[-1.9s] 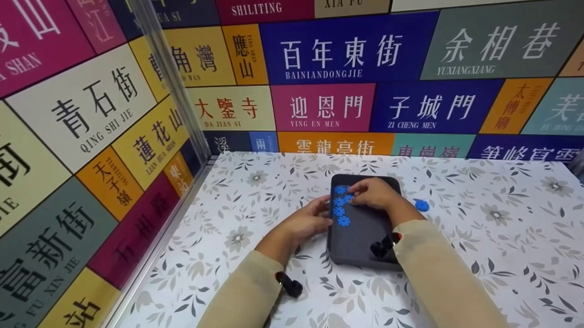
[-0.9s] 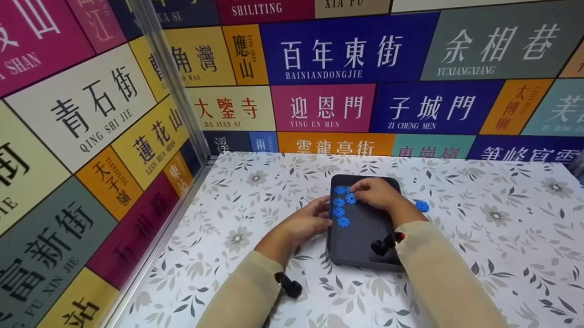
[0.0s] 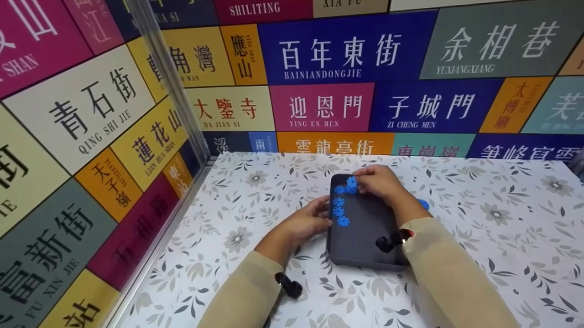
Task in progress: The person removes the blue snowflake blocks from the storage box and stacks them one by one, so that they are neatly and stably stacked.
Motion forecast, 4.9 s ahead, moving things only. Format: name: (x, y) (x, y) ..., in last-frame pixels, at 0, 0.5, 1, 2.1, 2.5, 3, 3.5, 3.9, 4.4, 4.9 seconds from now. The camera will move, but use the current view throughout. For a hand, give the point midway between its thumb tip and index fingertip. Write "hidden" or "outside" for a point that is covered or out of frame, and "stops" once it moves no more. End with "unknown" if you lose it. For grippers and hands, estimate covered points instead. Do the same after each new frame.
blue snowflake block: (351, 182) (372, 181) (402, 184) (421, 202) stops
right hand: (360, 174) (380, 171) (410, 176) (429, 195) (431, 195) (429, 187) (408, 178) (386, 174) (365, 163) (361, 169)

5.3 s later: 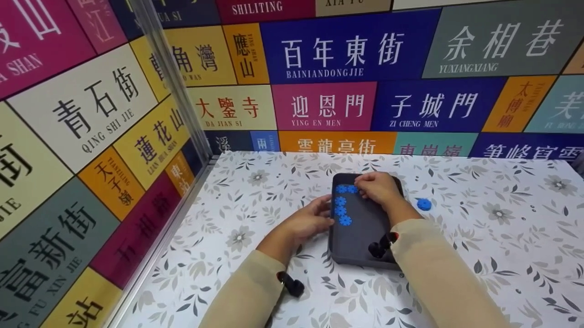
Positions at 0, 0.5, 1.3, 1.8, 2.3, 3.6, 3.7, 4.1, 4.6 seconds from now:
blue snowflake block: (352, 190) (352, 190) (352, 189) (352, 190) (354, 188) (394, 181) (404, 182) (427, 194) (425, 201)
right hand: (361, 179) (361, 182) (359, 185) (360, 186) (362, 179) (402, 173) (412, 174) (435, 187) (434, 192)

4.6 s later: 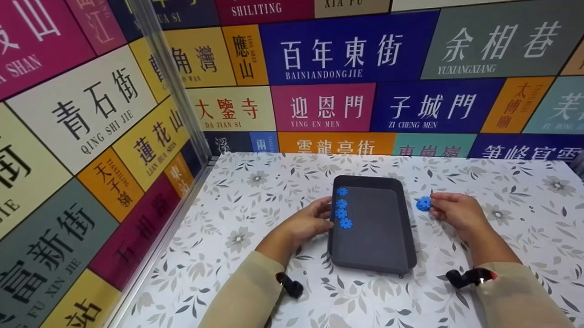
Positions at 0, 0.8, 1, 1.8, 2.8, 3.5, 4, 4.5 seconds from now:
right hand: (433, 193) (432, 191) (423, 187) (376, 178) (357, 177) (350, 186) stops

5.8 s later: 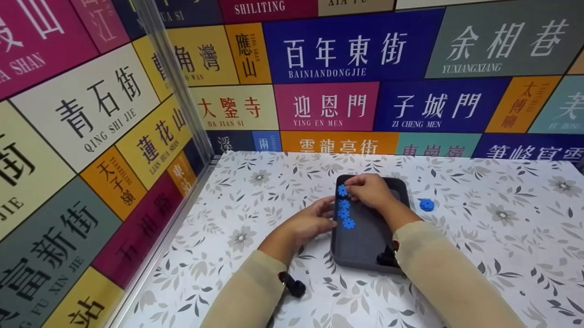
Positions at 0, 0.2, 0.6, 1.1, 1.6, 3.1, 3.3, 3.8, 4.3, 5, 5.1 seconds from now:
blue snowflake block: (342, 190) (344, 184) (355, 178) (391, 185) (425, 190) (427, 202) stops
right hand: (351, 181) (353, 176) (365, 170) (400, 177) (433, 184) (437, 193) (438, 193) (433, 185) (416, 183) (379, 173) (373, 171)

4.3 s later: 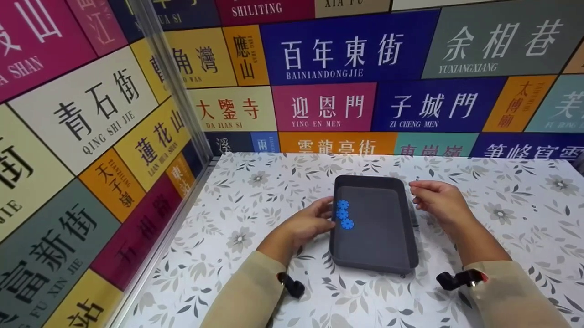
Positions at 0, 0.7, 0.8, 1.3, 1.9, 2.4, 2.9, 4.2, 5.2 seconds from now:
blue snowflake block: (342, 204) (342, 204) (342, 204) (342, 204) (342, 204) (342, 204) (342, 204) (347, 189) (396, 184)
right hand: (414, 182) (377, 173) (371, 171) (355, 169) (352, 185) (350, 197) (349, 199) (357, 180) (405, 176)

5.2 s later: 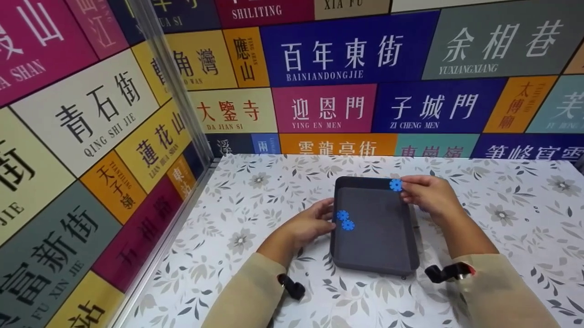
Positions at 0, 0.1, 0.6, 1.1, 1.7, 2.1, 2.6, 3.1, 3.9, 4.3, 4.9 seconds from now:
blue snowflake block: (396, 185) (402, 186) (427, 200) stops
right hand: (406, 177) (411, 178) (433, 192) (434, 195) (436, 194) (426, 185) (405, 182) (377, 175) (353, 179) (350, 193) (349, 207)

